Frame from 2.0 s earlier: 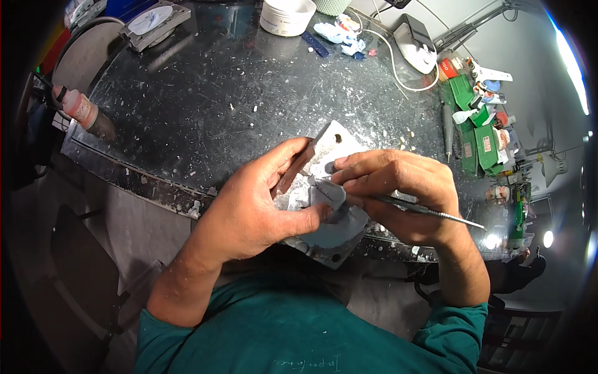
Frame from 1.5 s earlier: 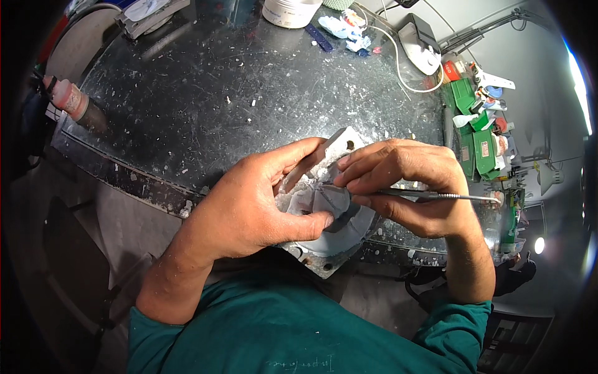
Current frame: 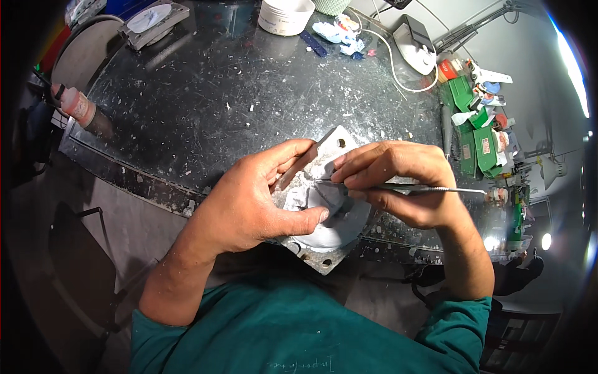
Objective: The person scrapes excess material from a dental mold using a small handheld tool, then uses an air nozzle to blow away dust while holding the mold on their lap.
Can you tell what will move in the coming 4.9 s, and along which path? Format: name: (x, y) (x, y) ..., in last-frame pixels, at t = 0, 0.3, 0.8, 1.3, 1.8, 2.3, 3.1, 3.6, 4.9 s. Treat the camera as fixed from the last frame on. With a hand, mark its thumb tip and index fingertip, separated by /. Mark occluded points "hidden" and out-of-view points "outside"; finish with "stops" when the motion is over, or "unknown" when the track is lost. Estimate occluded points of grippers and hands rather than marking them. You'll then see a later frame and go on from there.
thin metal dental scraping tool: (400, 187) (385, 209) (401, 182) (384, 206) (401, 198) (401, 203) (385, 224) (405, 196) (399, 192)
right hand: (357, 198)/(357, 186) (357, 199)/(344, 195) (359, 201)/(358, 186) (346, 202)/(343, 193) (350, 207)/(347, 189) (349, 202)/(351, 190) (345, 209)/(344, 200) (363, 198)/(362, 186) (356, 202)/(351, 191)

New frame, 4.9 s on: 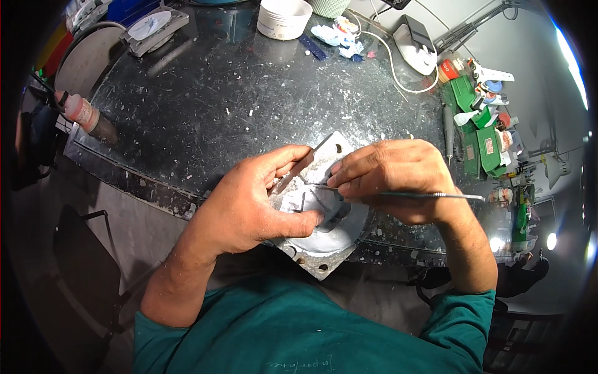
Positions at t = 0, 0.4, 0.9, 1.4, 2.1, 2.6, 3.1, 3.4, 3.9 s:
square metal dental flask with white plaster mold: (321, 203) (321, 203) (324, 202) (327, 187) (320, 187) stops
thin metal dental scraping tool: (397, 194) (383, 206) (389, 215) (392, 242) (361, 261) (363, 261) (343, 264) (368, 251) (379, 235)
left hand: (322, 222)/(312, 157) (325, 218)/(317, 157) (322, 219)/(320, 156) (327, 209)/(304, 147) (296, 224)/(279, 136) (287, 211)/(278, 140) (288, 213)/(280, 136) (290, 208)/(281, 141) (291, 207)/(284, 139)
right hand: (355, 205)/(348, 195) (350, 204)/(345, 196) (353, 203)/(354, 199) (349, 217)/(359, 209) (312, 238)/(324, 228) (320, 238)/(325, 229) (313, 230)/(319, 227) (319, 230)/(330, 219) (327, 225)/(334, 215)

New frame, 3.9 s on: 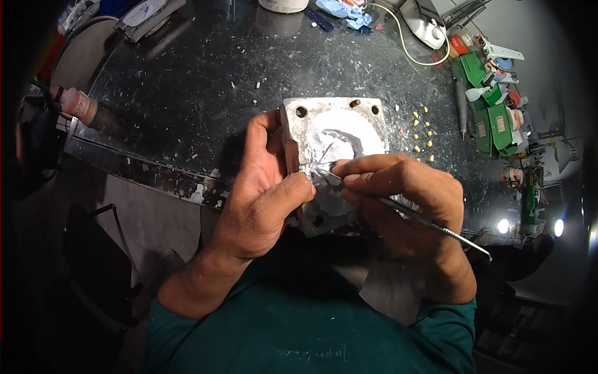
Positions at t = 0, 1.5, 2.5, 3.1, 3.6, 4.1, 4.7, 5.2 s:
thin metal dental scraping tool: (402, 209) (404, 206) (383, 230) (376, 229) (387, 232) (369, 231) (368, 235) (403, 207)
right hand: (346, 200)/(354, 188) (353, 203)/(361, 186) (352, 210)/(355, 206) (343, 204)/(340, 193) (347, 203)/(352, 198) (344, 209)/(347, 198) (341, 218)/(348, 203) (358, 192)/(358, 183)

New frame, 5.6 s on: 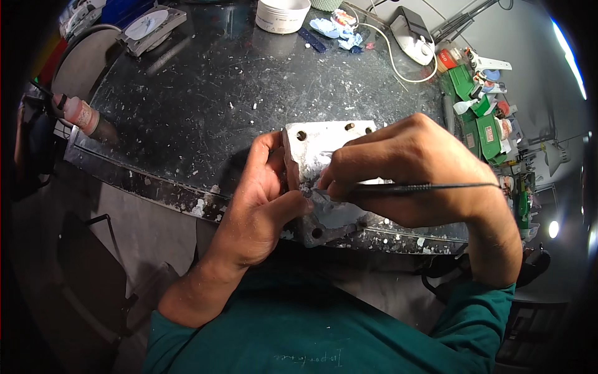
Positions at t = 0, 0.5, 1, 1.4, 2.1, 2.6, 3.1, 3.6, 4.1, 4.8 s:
square metal dental flask with white plaster mold: (333, 181) (327, 188) (340, 193) (330, 190) (328, 190) (328, 191) (348, 199) (348, 199) (344, 199) (342, 196)
thin metal dental scraping tool: (404, 189) (396, 200) (406, 221) (393, 240) (385, 250) (378, 262) (385, 251) (394, 248) (385, 257) (391, 252)
left hand: (308, 202)/(296, 133) (299, 180)/(319, 135) (314, 112)/(312, 95) (312, 136)/(290, 157) (302, 138)/(290, 153) (306, 141)/(289, 154) (341, 159)/(311, 166) (359, 207)/(314, 171) (351, 197)/(314, 172) (350, 196)/(312, 172)
right hand: (352, 198)/(346, 192) (354, 191)/(361, 183) (377, 195)/(387, 188) (357, 217)/(370, 212) (350, 220)/(365, 218) (356, 213)/(364, 204) (357, 213)/(374, 211) (368, 221)/(381, 215) (364, 225)/(372, 213) (367, 218)/(374, 207)

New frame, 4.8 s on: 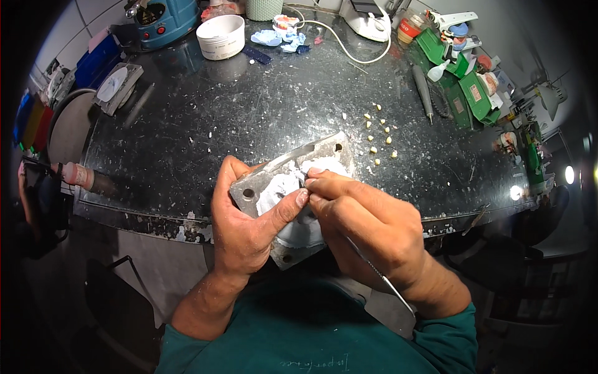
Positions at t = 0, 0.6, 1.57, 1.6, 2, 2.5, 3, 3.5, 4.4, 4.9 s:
square metal dental flask with white plaster mold: (297, 198) (299, 198) (302, 203) (302, 202) (301, 205) (305, 206) (303, 205) (305, 205) (305, 204) (285, 173)
thin metal dental scraping tool: (355, 247) (363, 243) (390, 197) (390, 196) (387, 207) (394, 205) (382, 220) (384, 217) (390, 220) (349, 234)
left hand: (303, 197)/(265, 182) (307, 200)/(265, 179) (308, 200)/(267, 180) (309, 199)/(267, 180) (308, 202)/(266, 183) (307, 199)/(268, 182) (308, 201)/(269, 182) (310, 200)/(271, 181) (310, 201)/(269, 182) (227, 158)/(224, 156)
right hand: (326, 216)/(323, 204) (324, 210)/(332, 204) (342, 200)/(346, 189) (342, 199)/(347, 188) (339, 199)/(343, 192) (343, 201)/(347, 188) (340, 205)/(340, 195) (340, 199)/(341, 193) (341, 192)/(345, 185) (311, 223)/(321, 216)

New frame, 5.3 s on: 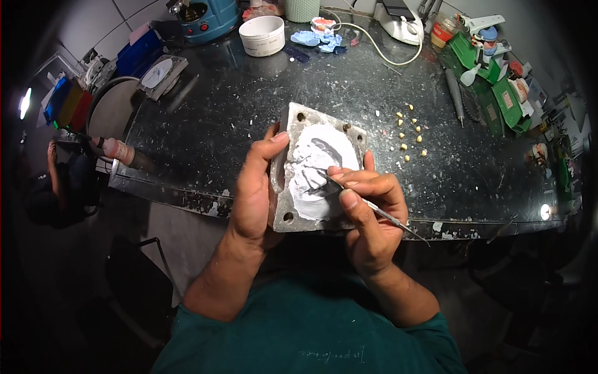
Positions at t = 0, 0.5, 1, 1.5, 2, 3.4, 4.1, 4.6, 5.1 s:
thin metal dental scraping tool: (374, 208) (351, 242) (355, 243) (340, 245) (394, 196) (350, 237) (383, 192) (362, 229) (345, 242)
left hand: (274, 132)/(307, 122) (272, 139)/(299, 111) (271, 138)/(299, 115) (262, 132)/(298, 114) (263, 130)/(300, 114) (266, 131)/(303, 117) (273, 134)/(305, 118) (272, 137)/(305, 119) (273, 140)/(299, 120)
right hand: (343, 198)/(354, 193) (316, 223)/(317, 219) (321, 231)/(322, 219) (316, 224)/(316, 221) (336, 218)/(344, 215) (314, 214)/(312, 207) (338, 201)/(340, 190) (315, 214)/(316, 206) (316, 219)/(314, 207)

